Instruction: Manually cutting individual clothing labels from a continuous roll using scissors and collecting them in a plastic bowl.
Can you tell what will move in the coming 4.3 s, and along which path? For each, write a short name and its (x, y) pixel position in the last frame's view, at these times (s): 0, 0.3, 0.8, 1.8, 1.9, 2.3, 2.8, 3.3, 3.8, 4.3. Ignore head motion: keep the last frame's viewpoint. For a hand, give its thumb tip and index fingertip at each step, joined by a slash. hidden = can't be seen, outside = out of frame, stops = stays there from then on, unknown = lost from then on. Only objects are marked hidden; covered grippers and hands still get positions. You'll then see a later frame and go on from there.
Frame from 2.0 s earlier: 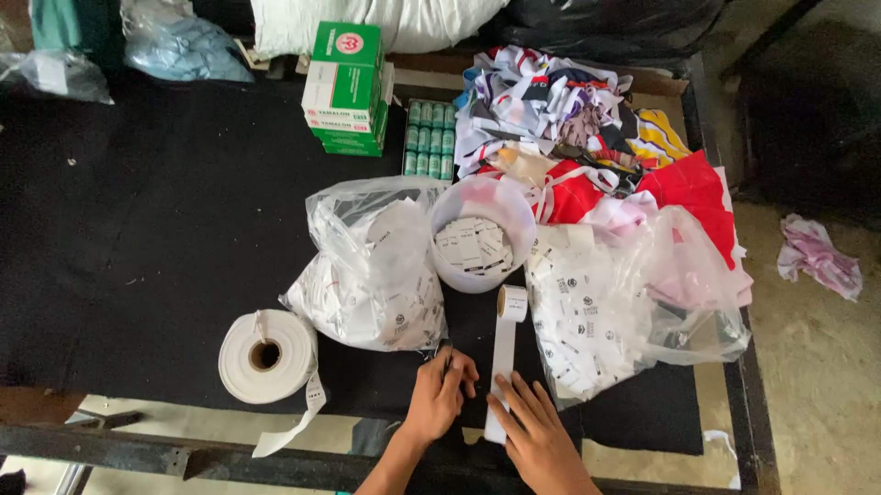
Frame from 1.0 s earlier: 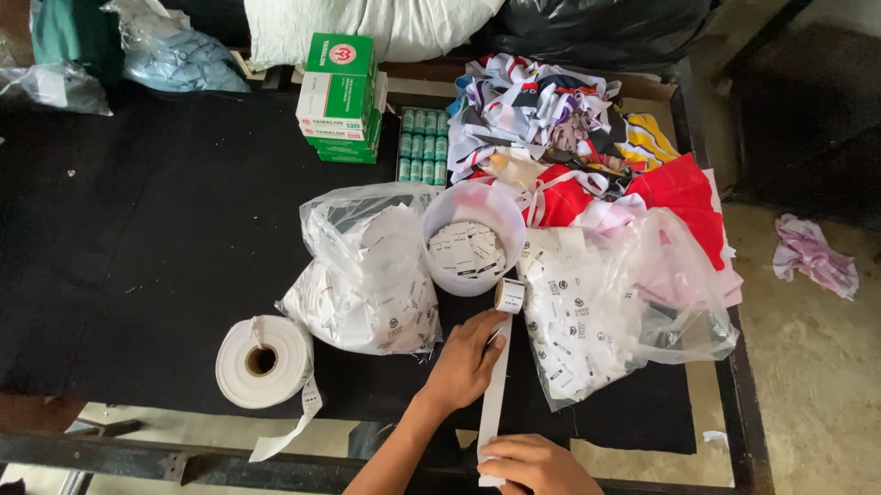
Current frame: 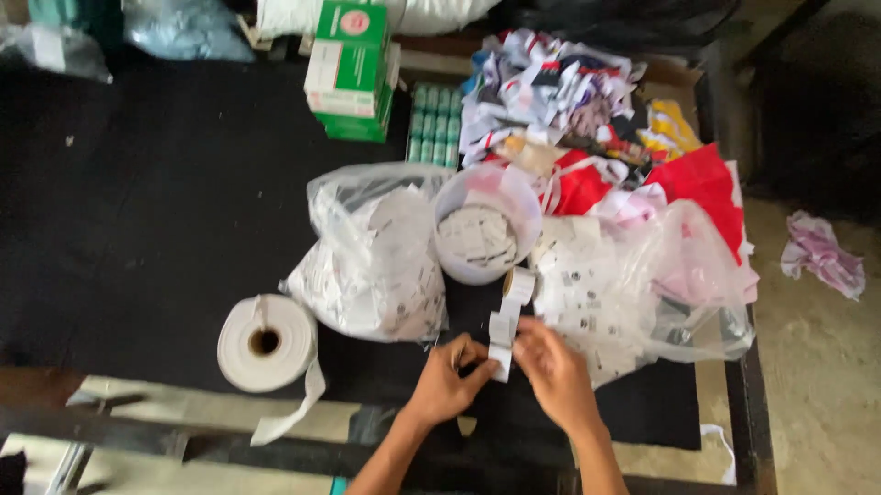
right hand: (517, 348)/(516, 324) (509, 365)/(506, 350) (505, 369)/(502, 357) (505, 369)/(503, 358) (506, 369)/(502, 356) (506, 368)/(501, 358) (506, 366)/(502, 357) (508, 365)/(502, 357) (505, 368)/(501, 362) (501, 370)/(505, 350)

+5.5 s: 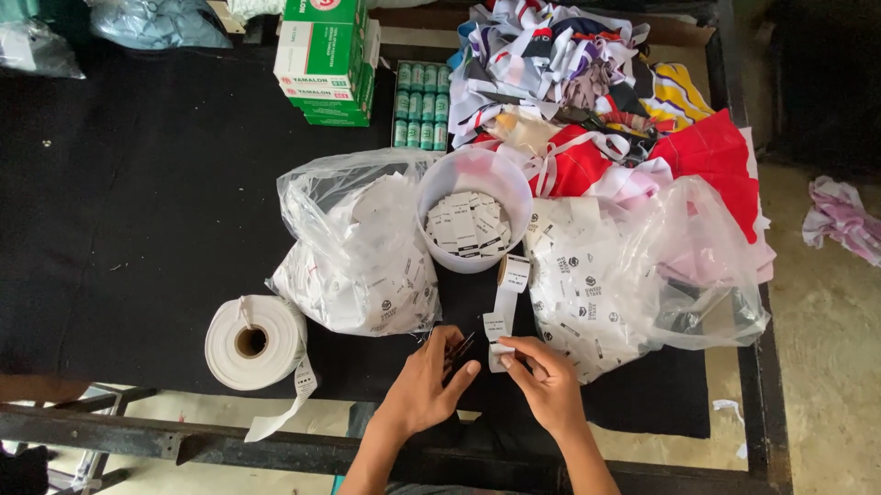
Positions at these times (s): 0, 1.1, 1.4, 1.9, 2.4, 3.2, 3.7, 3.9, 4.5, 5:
small black scissors: (458, 352) (477, 362) stops
left hand: (477, 362)/(460, 349) (473, 370)/(480, 373) (473, 372)/(479, 373) (471, 370)/(480, 372) (471, 370)/(479, 373) (471, 371)/(476, 378) (472, 371)/(470, 381) (472, 371)/(473, 379) (472, 371)/(478, 373) (472, 372)/(477, 372)
right hand: (503, 361)/(498, 342) (497, 369)/(490, 349) (495, 372)/(488, 350) stops

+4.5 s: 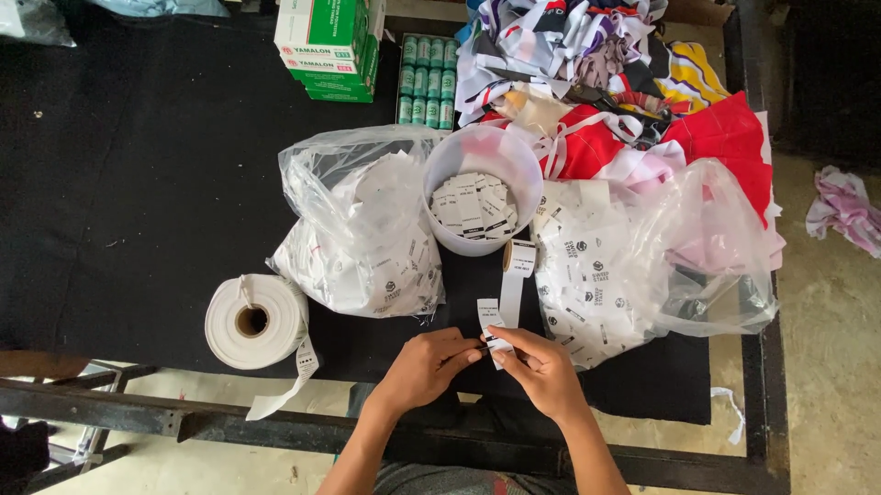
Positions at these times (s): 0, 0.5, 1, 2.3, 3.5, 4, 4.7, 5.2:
small black scissors: (480, 345) (480, 346) (480, 345) (483, 346) (484, 346) (485, 345) (438, 315) (450, 310)
left hand: (477, 352)/(483, 354) (477, 353)/(482, 354) (478, 352)/(475, 362) (486, 353)/(476, 366) (488, 353)/(477, 366) (488, 353)/(484, 363) (476, 319)/(453, 326) (484, 327)/(457, 332)

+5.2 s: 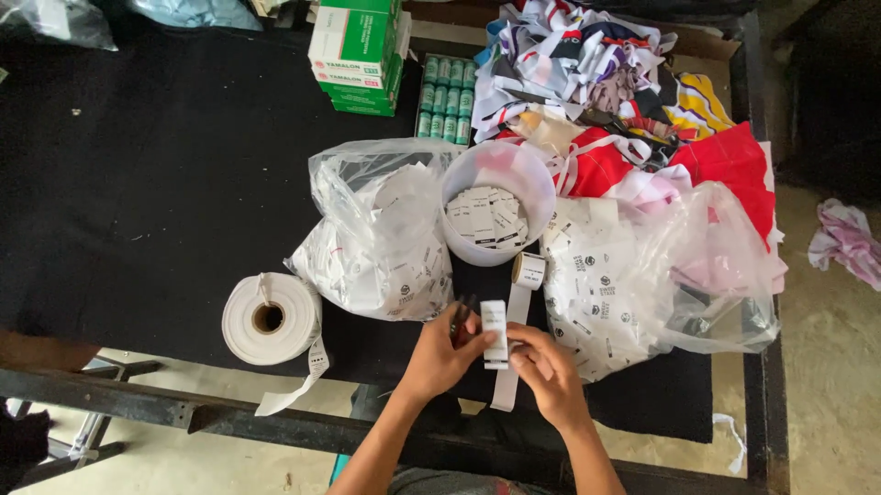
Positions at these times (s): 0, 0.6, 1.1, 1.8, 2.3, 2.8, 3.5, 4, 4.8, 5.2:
small black scissors: (461, 316) (471, 321) (494, 339) (477, 333) (477, 321) (493, 351) (465, 339) stops
stack of cut white labels: (494, 333) (526, 302) (472, 213) hidden hidden hidden hidden hidden hidden hidden
left hand: (494, 334)/(467, 338) (493, 330)/(486, 337) (492, 345)/(499, 313) (482, 331)/(492, 311) (481, 328)/(486, 311) (491, 365)/(520, 343) (498, 343)/(474, 347) (497, 342)/(493, 327) stops
right hand: (514, 359)/(504, 335) (538, 324)/(543, 287) (484, 221)/(462, 197) (514, 262)/(504, 256) (498, 411)/(490, 400) (520, 388)/(508, 378) (534, 334)/(542, 301) (511, 349)/(510, 336) (507, 349)/(500, 339) (507, 350)/(502, 339)

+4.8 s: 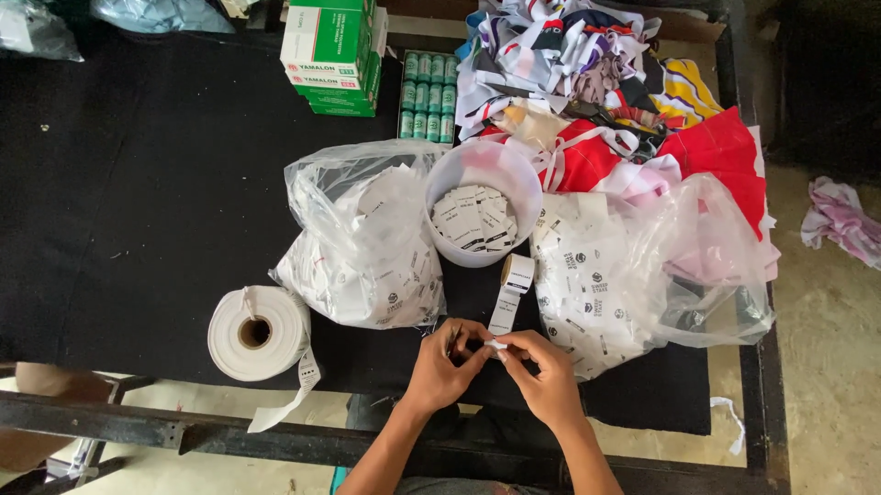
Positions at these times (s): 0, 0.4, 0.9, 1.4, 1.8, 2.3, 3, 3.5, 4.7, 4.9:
left hand: (491, 347)/(485, 339) (491, 349)/(486, 338) (488, 346)/(485, 337) (489, 345)/(483, 339) (488, 344)/(483, 338) (488, 345)/(482, 339) (488, 344)/(473, 347) (487, 344)/(476, 347) (487, 350)/(484, 349) (486, 347)/(471, 357)

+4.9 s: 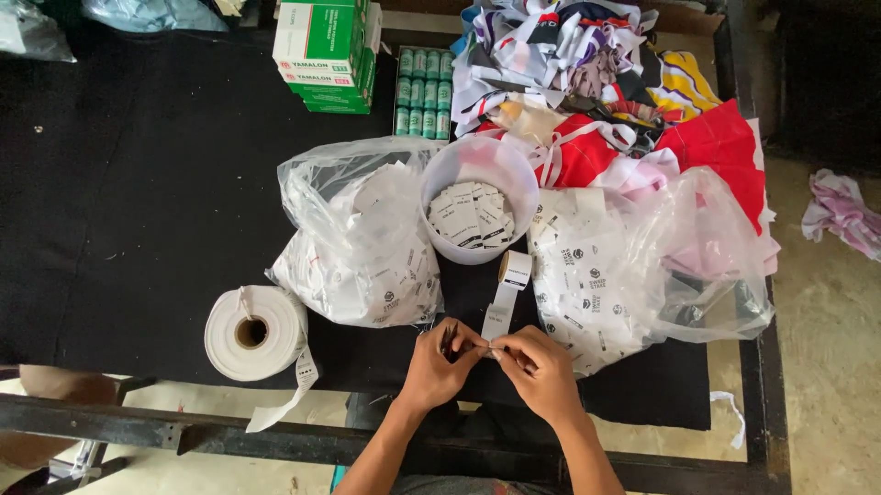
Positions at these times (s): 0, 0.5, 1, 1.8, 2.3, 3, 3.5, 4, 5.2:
small black scissors: (447, 340) (445, 340) (450, 340) (475, 340) (461, 334) (462, 342) (460, 343) (462, 346) (466, 350)
left hand: (484, 345)/(469, 355) (481, 339)/(479, 342) (458, 338)/(467, 357) (482, 345)/(493, 339) (492, 340)/(489, 342) stops
right hand: (497, 352)/(492, 345) (496, 352)/(494, 326) (504, 349)/(502, 330) (511, 348)/(514, 318) (508, 352)/(507, 333) (501, 350)/(501, 337) stops

